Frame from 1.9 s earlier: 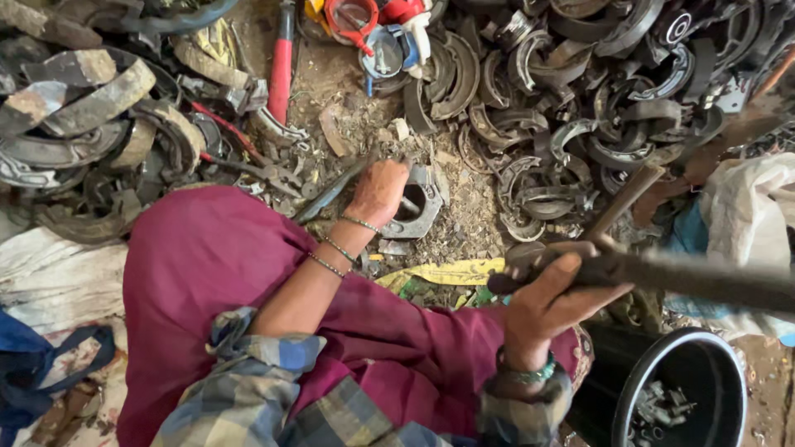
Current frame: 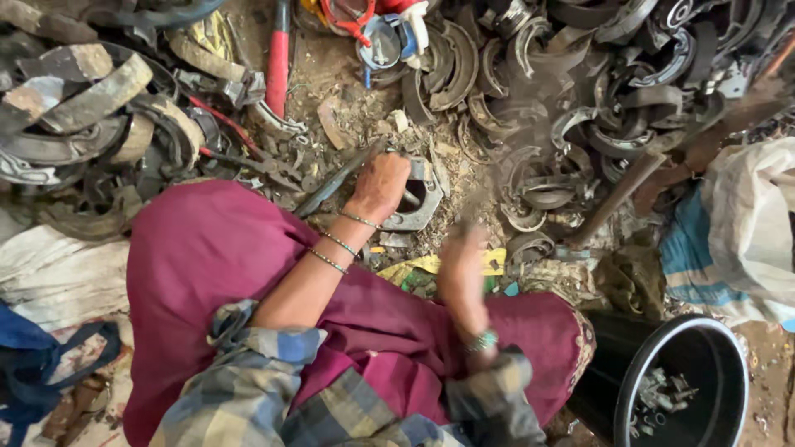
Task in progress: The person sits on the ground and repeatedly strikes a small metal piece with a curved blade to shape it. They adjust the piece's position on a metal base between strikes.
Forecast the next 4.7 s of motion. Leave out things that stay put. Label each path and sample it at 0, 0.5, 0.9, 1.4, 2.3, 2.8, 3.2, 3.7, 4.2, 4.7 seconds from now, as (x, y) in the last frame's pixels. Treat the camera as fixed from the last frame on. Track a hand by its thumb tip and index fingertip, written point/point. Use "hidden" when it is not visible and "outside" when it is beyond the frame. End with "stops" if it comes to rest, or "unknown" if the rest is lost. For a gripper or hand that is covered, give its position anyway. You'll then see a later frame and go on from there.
long curved metal blade: (503, 168) (672, 279) (609, 165) (490, 152) (651, 248) (675, 239) (498, 144) (453, 181) (424, 162) (597, 238)
right hand: (465, 239)/(477, 238) (522, 237)/(547, 223) (510, 236)/(530, 223) (453, 238)/(469, 224) (521, 235)/(555, 226) (522, 235)/(548, 225) (457, 235)/(470, 231) (430, 241)/(445, 226) (437, 238)/(451, 230) (475, 236)/(495, 228)

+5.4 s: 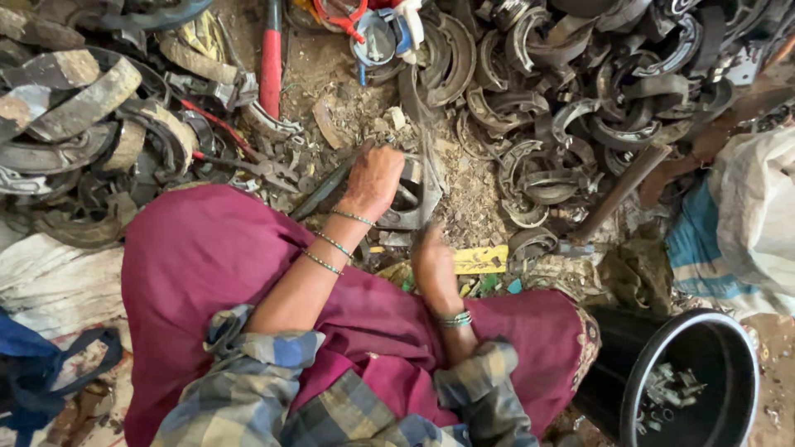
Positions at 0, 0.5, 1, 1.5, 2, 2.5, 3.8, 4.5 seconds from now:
long curved metal blade: (427, 159) (459, 172) (491, 176) (528, 181) (553, 197) (552, 192) (533, 177) (498, 177)
small curved brake shoe piece: (390, 149) (390, 160) (396, 184) (403, 182) stops
left hand: (393, 163)/(390, 170) (396, 177)/(392, 181) (397, 204)/(399, 204) (401, 203)/(402, 205) stops
right hand: (428, 234)/(440, 222) (433, 247)/(451, 232) (465, 255)/(477, 240) (465, 251)/(477, 246) (467, 252)/(478, 249) (463, 260)/(472, 253) (465, 255)/(473, 250) (455, 244)/(467, 242)

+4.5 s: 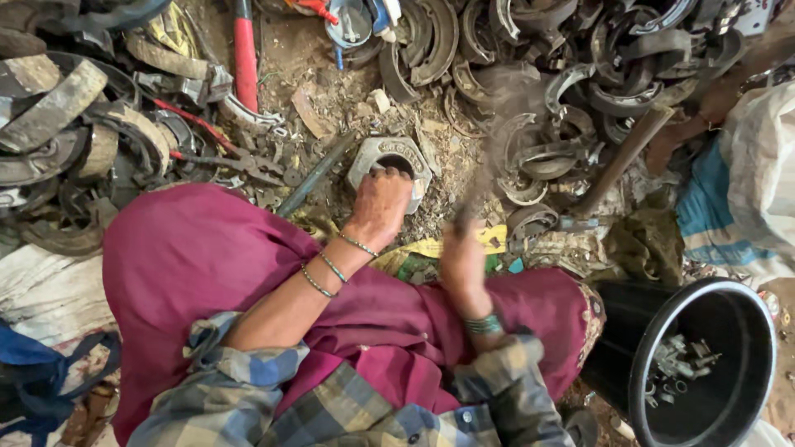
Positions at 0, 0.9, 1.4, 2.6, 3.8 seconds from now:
long curved metal blade: (491, 155) (479, 142) (427, 168) (466, 138) (477, 165)
right hand: (451, 229)/(465, 225) (449, 230)/(456, 226) (440, 242)/(452, 233) (458, 235)/(473, 228) (457, 236)/(469, 234)

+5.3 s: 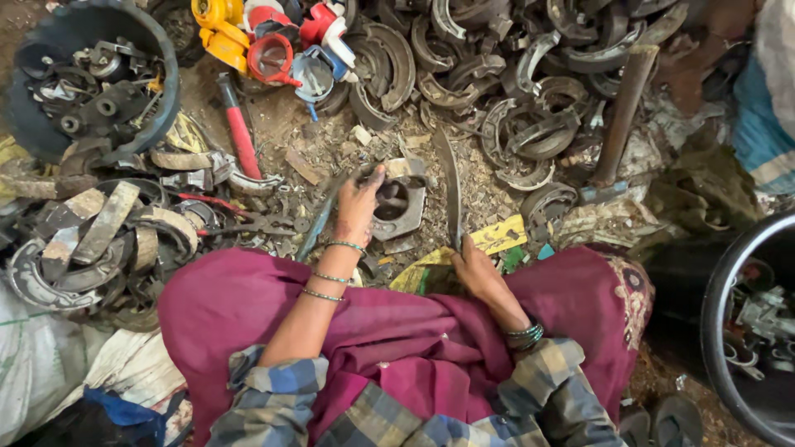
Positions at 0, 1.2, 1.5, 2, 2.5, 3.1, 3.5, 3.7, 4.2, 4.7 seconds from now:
long curved metal blade: (452, 189) (441, 162) (471, 137) (437, 136) (437, 159) (465, 149) (464, 153) (421, 170) (432, 167) (435, 164)
left hand: (383, 169)/(388, 168) (403, 181)/(402, 173) (411, 186)/(409, 179) (413, 186)/(411, 181) (408, 184)/(407, 179) (384, 169)/(389, 167) (387, 174)/(390, 170) (390, 173)/(388, 172) (398, 177)/(392, 173) (401, 178)/(396, 178)
right hand: (454, 252)/(463, 244) (447, 241)/(459, 217) (456, 241)/(470, 224) (449, 236)/(464, 211) (457, 239)/(470, 212) (453, 237)/(465, 217) (450, 242)/(466, 219) (440, 239)/(453, 212) (442, 240)/(452, 225) (442, 237)/(456, 227)

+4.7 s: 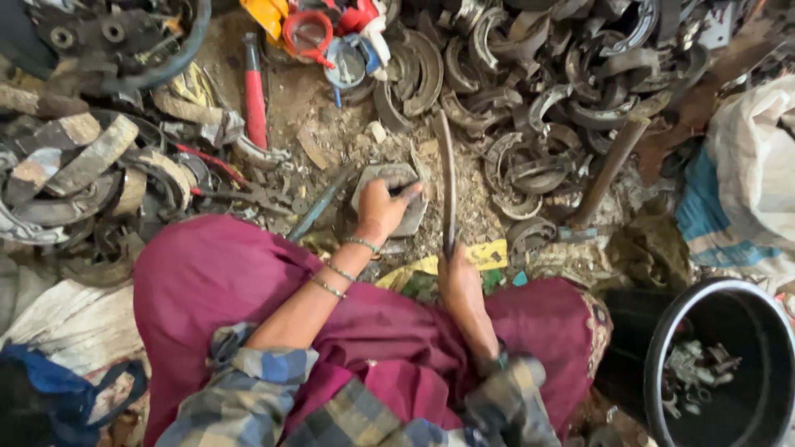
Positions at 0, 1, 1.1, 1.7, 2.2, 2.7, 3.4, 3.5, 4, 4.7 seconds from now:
long curved metal blade: (448, 180) (445, 178) (461, 176) (527, 154) (505, 160) (478, 149) (651, 261) (623, 245) (641, 275) (450, 191)
right hand: (442, 250)/(455, 244) (448, 250)/(453, 247) (451, 254)/(463, 244) (472, 253)/(485, 244) (466, 250)/(483, 239) (454, 249)/(468, 242) (505, 253)/(514, 243) (484, 256)/(489, 245) (482, 253)/(495, 242) (446, 254)/(456, 246)

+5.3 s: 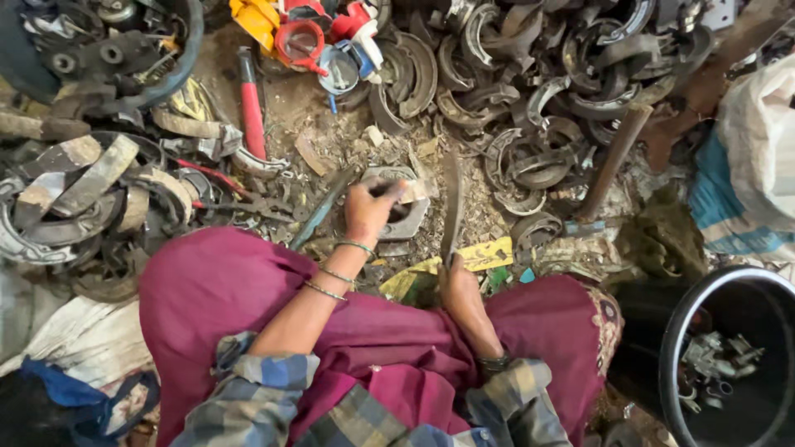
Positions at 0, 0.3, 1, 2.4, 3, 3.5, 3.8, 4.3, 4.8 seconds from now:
long curved metal blade: (453, 205) (462, 195) (454, 204) (457, 178) (434, 193) (427, 196) (430, 182) (423, 194) (575, 152)
small curved brake shoe piece: (395, 187) (394, 174) (409, 206) (379, 211) (366, 165) (369, 171) (378, 173) (372, 171) (387, 176)
left hand: (406, 179)/(396, 180) (385, 170)/(389, 184) (415, 215)/(409, 199) (408, 234)/(398, 224) (373, 172)/(366, 157) (379, 187)/(370, 162) (381, 189)/(373, 171) (365, 174)/(365, 179) (374, 177)/(373, 182)
right hand: (441, 260)/(451, 255) (443, 252)/(452, 244) (433, 257)/(443, 254) (442, 253)/(454, 245) (426, 256)/(436, 246) (429, 265)/(436, 238) (436, 260)/(446, 229) (422, 255)/(433, 240) (451, 248)/(469, 231)

